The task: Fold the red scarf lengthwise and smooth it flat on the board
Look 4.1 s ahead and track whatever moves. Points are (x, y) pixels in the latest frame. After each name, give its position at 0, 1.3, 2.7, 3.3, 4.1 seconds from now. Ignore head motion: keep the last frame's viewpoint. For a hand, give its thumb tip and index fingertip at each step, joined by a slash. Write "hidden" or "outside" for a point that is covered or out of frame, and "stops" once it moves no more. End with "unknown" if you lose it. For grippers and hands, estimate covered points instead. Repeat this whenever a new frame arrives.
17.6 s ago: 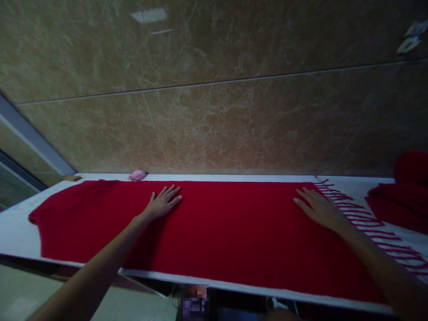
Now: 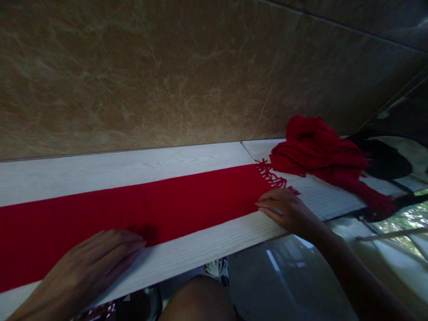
long red fringed scarf: (74, 223) (98, 219) (99, 221) (100, 220) (84, 228)
right hand: (261, 205)/(255, 207) (197, 215)/(185, 197) (226, 210)/(208, 192) (225, 210)/(209, 193) (229, 216)/(217, 216)

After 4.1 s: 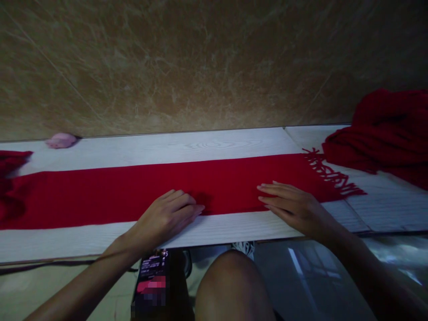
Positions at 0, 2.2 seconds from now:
left hand: (198, 212)/(200, 210) (251, 199)/(260, 188)
right hand: (270, 202)/(257, 201) (264, 204)/(258, 182)

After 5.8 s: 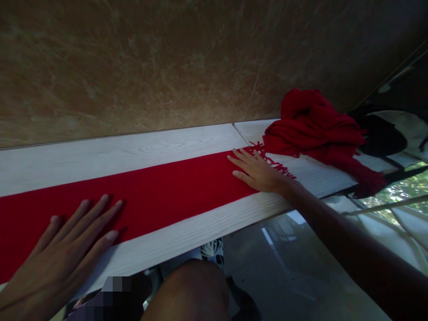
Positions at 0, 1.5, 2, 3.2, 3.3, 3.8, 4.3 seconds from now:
long red fringed scarf: (74, 205) (58, 219) (77, 210) (75, 217) stops
left hand: (102, 234)/(113, 205) (69, 263)/(88, 237) (94, 243)/(110, 228) (69, 247)/(80, 243) (66, 244)/(82, 240) (72, 239)/(85, 229) (87, 248)/(92, 242)
right hand: (232, 173)/(226, 158) (157, 153)/(152, 143) (159, 159)/(155, 151) stops

